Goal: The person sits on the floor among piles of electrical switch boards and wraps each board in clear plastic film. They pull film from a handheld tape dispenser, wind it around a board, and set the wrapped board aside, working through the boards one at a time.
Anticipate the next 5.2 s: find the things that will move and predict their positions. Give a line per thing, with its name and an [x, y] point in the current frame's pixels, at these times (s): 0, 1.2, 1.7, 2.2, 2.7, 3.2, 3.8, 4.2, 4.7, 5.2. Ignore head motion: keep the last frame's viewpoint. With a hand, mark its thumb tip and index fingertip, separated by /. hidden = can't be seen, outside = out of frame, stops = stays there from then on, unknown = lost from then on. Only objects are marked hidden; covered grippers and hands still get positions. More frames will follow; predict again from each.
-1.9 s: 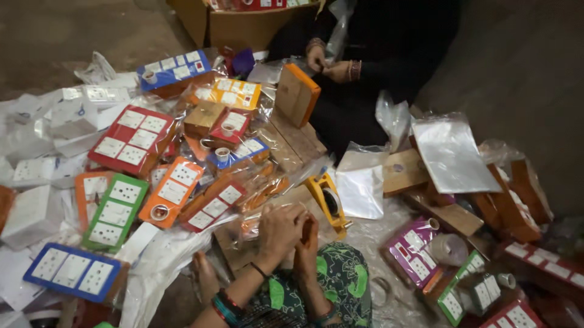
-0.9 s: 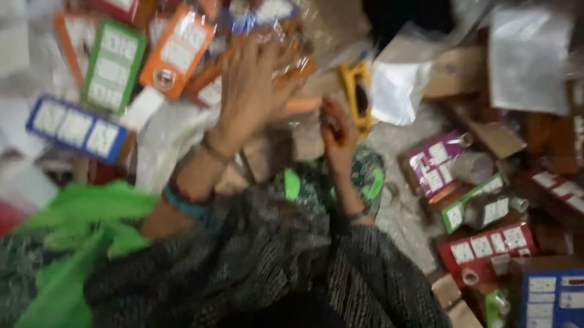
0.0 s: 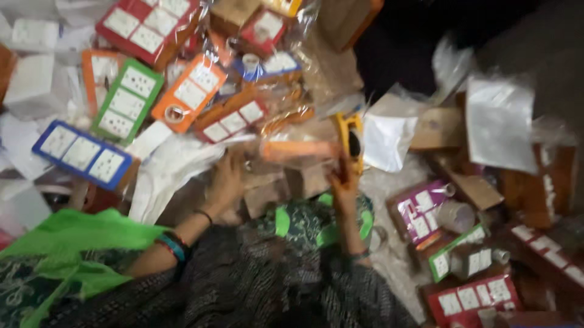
orange switch board in clear plastic: [294, 152] [294, 153] [298, 150] [299, 154] [304, 146] [299, 144] [302, 142] [303, 149] [306, 152] [304, 137]
left hand: [243, 178]/[239, 145] [274, 171]/[291, 156] [290, 167]/[292, 159] [281, 167]/[295, 154] [282, 162]/[299, 151] [287, 155]/[301, 144] [292, 138]/[271, 101] [297, 150]/[308, 142] [311, 161]/[312, 150] [305, 132]/[309, 127]
right hand: [329, 171]/[344, 146] [328, 173]/[321, 155] [328, 161]/[321, 148] [318, 177]/[304, 153] [331, 173]/[348, 140] [331, 161]/[322, 144] [325, 140]/[334, 119] [329, 149]/[322, 143] [322, 171]/[316, 158] [318, 135]/[311, 115]

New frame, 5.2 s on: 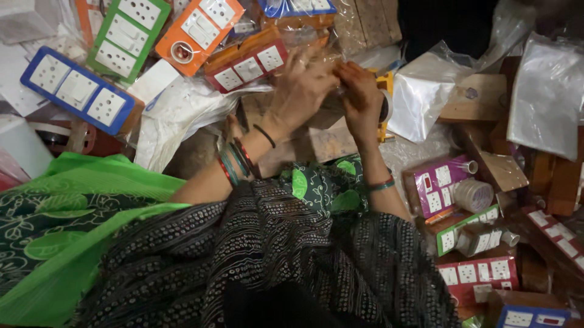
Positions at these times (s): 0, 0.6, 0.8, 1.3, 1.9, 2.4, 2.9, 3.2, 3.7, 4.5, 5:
orange switch board in clear plastic: [327, 94] [321, 93] [320, 95] [321, 98] [327, 106] [322, 104] [324, 110] [328, 108] [326, 104] [330, 105] [329, 98]
left hand: [328, 88]/[334, 83] [317, 78]/[322, 70] [314, 81]/[321, 76] [319, 89]/[320, 80] [328, 114]/[336, 98] [324, 123]/[323, 122] [326, 119]/[333, 108] [328, 114]/[337, 104] [324, 115]/[327, 109] [332, 121]/[334, 113] [331, 118]/[335, 100]
right hand: [341, 93]/[338, 69] [348, 81]/[348, 68] [351, 86]/[351, 81] [347, 93]/[352, 90] [360, 104]/[358, 105] [385, 112]/[379, 115] [382, 118]/[379, 116] [384, 112]/[382, 113] [378, 151]/[376, 148] [351, 104]/[366, 99] [386, 129]/[398, 123]

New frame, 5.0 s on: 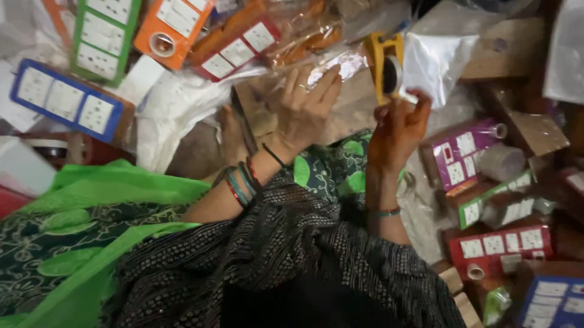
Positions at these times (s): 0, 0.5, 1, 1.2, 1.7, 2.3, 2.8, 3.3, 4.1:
orange switch board in clear plastic: [328, 75] [326, 70] [328, 69] [327, 69] [328, 70] [323, 61] [320, 63] [320, 63] [327, 67]
left hand: [333, 97]/[336, 75] [333, 81]/[334, 74] [340, 87]/[340, 77] [338, 90]/[340, 76] [335, 92]/[343, 79] [333, 87]/[340, 60] [365, 170]/[372, 104] [339, 311]/[341, 307] [311, 90]/[300, 50]
right hand: [396, 101]/[411, 92] [361, 64]/[370, 62] [357, 71]/[369, 68] [351, 68]/[369, 68] [352, 74]/[370, 70] [328, 89]/[333, 84] [354, 123]/[358, 122] [350, 119]/[352, 117] [391, 103]/[389, 106]

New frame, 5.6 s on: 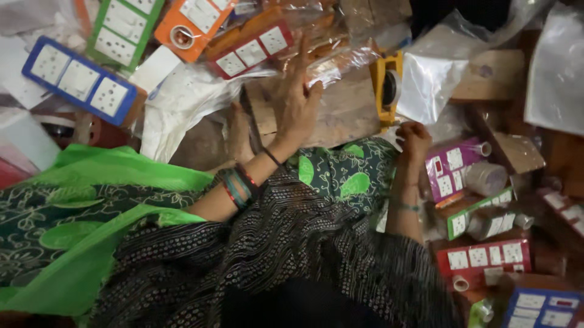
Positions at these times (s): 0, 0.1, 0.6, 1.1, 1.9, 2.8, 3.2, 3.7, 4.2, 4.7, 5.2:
orange switch board in clear plastic: [339, 67] [341, 67] [343, 79] [341, 81] [339, 76] [338, 79] [338, 81] [344, 82] [345, 82] [340, 83] [313, 90]
left hand: [318, 83]/[298, 41] [318, 81]/[301, 39] [327, 91]/[335, 61] [320, 85]/[329, 67] [322, 91]/[348, 67] [324, 92]/[337, 62] [329, 89]/[352, 75] [337, 97]/[348, 50] [335, 97]/[350, 80] [319, 109]/[293, 54] [321, 104]/[324, 75]
right hand: [401, 119]/[401, 117] [408, 108]/[407, 107] [341, 79]/[352, 78] [315, 103]/[326, 107] [335, 114]/[340, 112] [393, 102]/[389, 103] [385, 130]/[380, 131] [390, 105]/[388, 99] [350, 104]/[367, 104] [321, 130]/[324, 133] [317, 122]/[318, 128]

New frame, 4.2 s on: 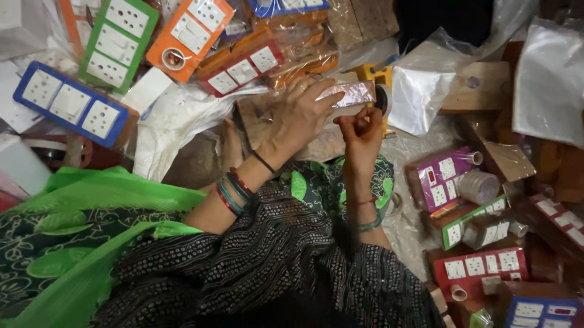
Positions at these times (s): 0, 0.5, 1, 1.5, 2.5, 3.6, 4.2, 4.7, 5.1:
orange switch board in clear plastic: [336, 97] [331, 98] [305, 104] [306, 106] [308, 105] [307, 109] [314, 101] [307, 101] [314, 103]
left hand: [326, 111]/[341, 95] [311, 123]/[285, 71] [313, 117]/[315, 90] [279, 115]/[278, 83] [288, 73]/[284, 67] [276, 120]/[274, 102] [283, 111]/[286, 92] [270, 114]/[271, 94] [279, 117]/[279, 96]
right hand: [342, 118]/[359, 117] [314, 142]/[318, 145] [311, 134]/[312, 140] [312, 133]/[314, 134] [314, 133]/[315, 126] [335, 121]/[339, 113] [378, 108]/[375, 109] [394, 144]/[391, 144] [380, 149]/[375, 151]

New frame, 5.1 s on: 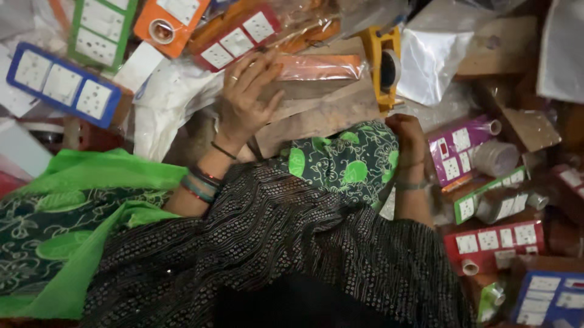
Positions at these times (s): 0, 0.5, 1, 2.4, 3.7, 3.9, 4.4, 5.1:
orange switch board in clear plastic: [315, 73] [309, 72] [308, 69] [313, 86] [327, 85] [318, 86] [336, 86] [343, 88]
left hand: [278, 91]/[277, 67] [290, 69]/[260, 29] [301, 73]/[298, 43] [300, 41]/[298, 33] [320, 124]/[341, 95] [324, 123]/[334, 110] [343, 112]/[349, 91] [359, 93]/[392, 73]
right hand: [389, 121]/[384, 124] [334, 64]/[334, 63] [308, 63]/[339, 62] [316, 115]/[339, 54] [391, 81]/[387, 82] [394, 96]/[390, 95] [388, 111]/[386, 111] [381, 90]/[391, 89]

